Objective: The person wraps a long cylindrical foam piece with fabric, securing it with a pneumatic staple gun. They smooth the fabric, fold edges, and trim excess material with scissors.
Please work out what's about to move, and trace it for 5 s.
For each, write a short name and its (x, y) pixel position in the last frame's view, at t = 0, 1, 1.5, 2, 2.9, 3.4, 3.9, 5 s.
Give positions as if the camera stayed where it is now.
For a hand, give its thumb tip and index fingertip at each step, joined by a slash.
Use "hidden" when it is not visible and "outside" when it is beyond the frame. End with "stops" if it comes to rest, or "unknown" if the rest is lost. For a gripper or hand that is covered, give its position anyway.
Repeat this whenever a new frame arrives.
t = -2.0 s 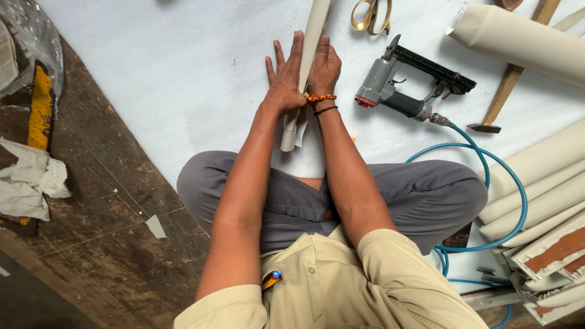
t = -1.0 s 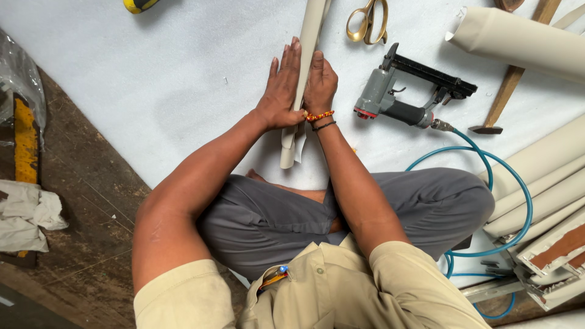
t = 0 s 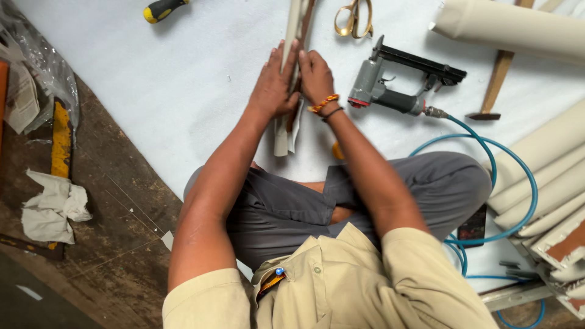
long padded strip wrapped in cream fabric: (296, 41) (290, 45) (288, 42) (291, 40) (288, 48) (302, 45) (330, 113) (296, 147)
gray and red pneumatic staple gun: (403, 79) (326, 60) (312, 62) (307, 75) (404, 100) stops
left hand: (296, 95)/(293, 41) (293, 97)/(275, 37) (295, 94)/(274, 39) (271, 85)/(277, 37) (264, 64)/(259, 62) (300, 110)/(275, 91) (346, 177)/(323, 150) (301, 218)/(278, 170)
right hand: (301, 43)/(300, 56) (331, 85)/(331, 67) (315, 82)/(312, 67) (314, 98)/(311, 81) (396, 137)/(405, 114) (373, 155)/(380, 146) (330, 146)/(342, 117) (326, 109)/(305, 75)

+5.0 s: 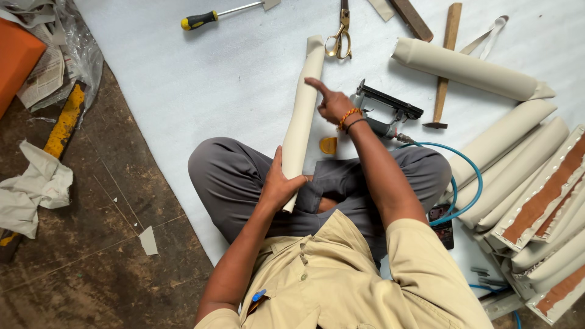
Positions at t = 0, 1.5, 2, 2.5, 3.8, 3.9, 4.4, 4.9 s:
long padded strip wrapped in cream fabric: (303, 119) (300, 118) (327, 97) (342, 146) (308, 147) (307, 147) (309, 143) (314, 140)
left hand: (304, 179)/(283, 145) (277, 143)/(290, 139) (271, 172)/(311, 181) (292, 224)/(299, 204) (320, 154)/(294, 123) (323, 135)/(298, 103) (321, 130)/(304, 96) (322, 137)/(319, 97)
right hand: (322, 109)/(308, 80) (320, 228)/(295, 216) (344, 123)/(334, 95) (352, 144)/(340, 132) (340, 65)/(328, 85) (336, 63)/(326, 84) (341, 62)/(324, 80) (341, 65)/(332, 88)

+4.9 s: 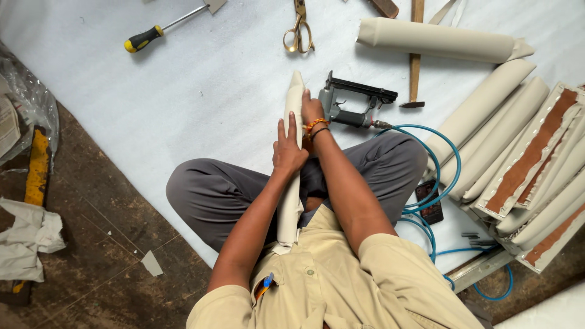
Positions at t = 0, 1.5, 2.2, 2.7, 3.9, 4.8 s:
long padded strip wrapped in cream fabric: (292, 157) (285, 151) (277, 155) (282, 161) (285, 165) (293, 168)
gray and red pneumatic staple gun: (355, 101) (355, 101) (355, 101) (355, 100) (326, 79) (346, 91)
left hand: (300, 153)/(290, 113) (299, 131)/(285, 80) (291, 129)/(282, 87) (288, 130)/(286, 89) (295, 132)/(285, 90) (309, 146)/(284, 107)
right hand: (305, 79)/(301, 101) (300, 78)/(286, 85) (285, 77)/(281, 94) (340, 126)/(349, 110) (333, 93)/(335, 76) (300, 85)/(297, 108)

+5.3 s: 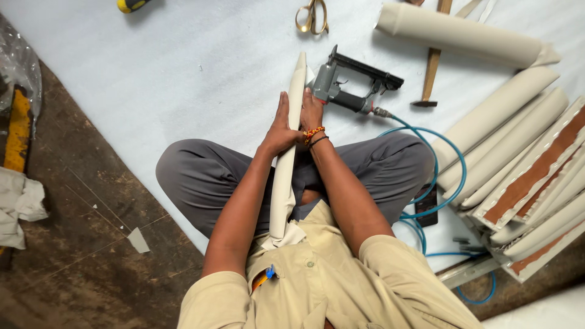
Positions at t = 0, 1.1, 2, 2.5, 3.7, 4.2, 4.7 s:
long padded strip wrapped in cream fabric: (288, 149) (279, 146) (278, 154) (279, 154) (284, 160) (284, 155) (285, 150)
gray and red pneumatic staple gun: (354, 81) (354, 81) (352, 82) (320, 87) (343, 85) stops
left hand: (305, 135)/(285, 85) (288, 132)/(295, 81) (285, 129)/(286, 85) (284, 126)/(287, 91) (297, 146)/(278, 104) (294, 151)/(276, 106) (292, 149)/(285, 101)
right hand: (308, 71)/(291, 85) (297, 74)/(284, 85) (336, 105)/(343, 90) (331, 99)/(328, 87) (302, 92)/(292, 113) (298, 87)/(286, 102) (300, 88)/(285, 102)

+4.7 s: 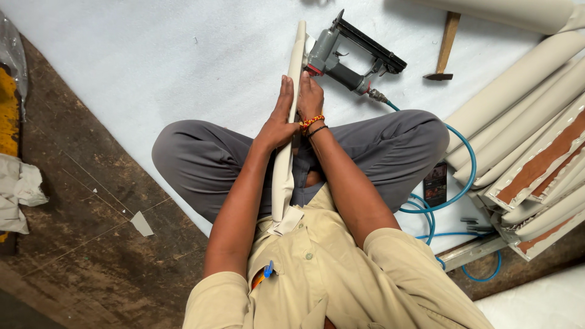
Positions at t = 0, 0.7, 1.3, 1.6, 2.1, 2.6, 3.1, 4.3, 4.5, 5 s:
gray and red pneumatic staple gun: (353, 55) (353, 55) (352, 51) (353, 51) (323, 69) (323, 71) (343, 43) (358, 60) stops
left hand: (297, 127)/(290, 74) (295, 117)/(300, 63) (290, 121)/(288, 70) (292, 119)/(288, 68) (294, 119)/(288, 77) (295, 118)/(288, 89) (296, 118)/(293, 67) (293, 137)/(280, 85) stops
right hand: (306, 58)/(290, 75) (301, 58)/(289, 73) (327, 74)/(347, 64) (345, 77)/(349, 58) (338, 84)/(334, 71) (338, 85)/(335, 76) (352, 68)/(358, 40) (299, 83)/(291, 100) (299, 84)/(290, 100) (290, 82)/(290, 94)

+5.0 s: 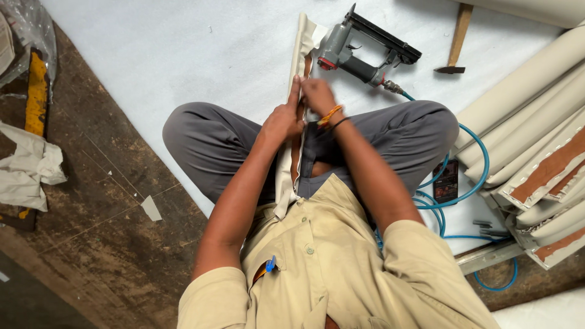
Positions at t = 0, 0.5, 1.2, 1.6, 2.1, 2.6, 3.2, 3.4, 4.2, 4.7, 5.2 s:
long padded strip wrapped in cream fabric: (295, 117) (297, 118) (298, 119) (298, 119) (302, 124) (305, 124) (305, 121) stops
gray and red pneumatic staple gun: (367, 48) (366, 45) (330, 75) (338, 58) (374, 51) (375, 53) (375, 53) (375, 53) (375, 53) (374, 49) (331, 74)
left hand: (302, 124)/(293, 75) (303, 122)/(297, 76) (305, 122)/(299, 92) (306, 122)/(301, 77) (313, 143)/(289, 103) (311, 149)/(291, 109) (311, 138)/(290, 99) (311, 131)/(290, 87) (307, 125)/(303, 90) (306, 123)/(301, 89) (308, 119)/(304, 92)
right hand: (299, 70)/(299, 83) (351, 70)/(358, 50) (338, 87)/(340, 73) (348, 70)/(349, 50) (367, 79)/(368, 60) (320, 90)/(318, 94) (309, 89)/(310, 102) (309, 90)/(306, 102) (322, 83)/(327, 85) (363, 76)/(371, 55) (345, 87)/(347, 74)

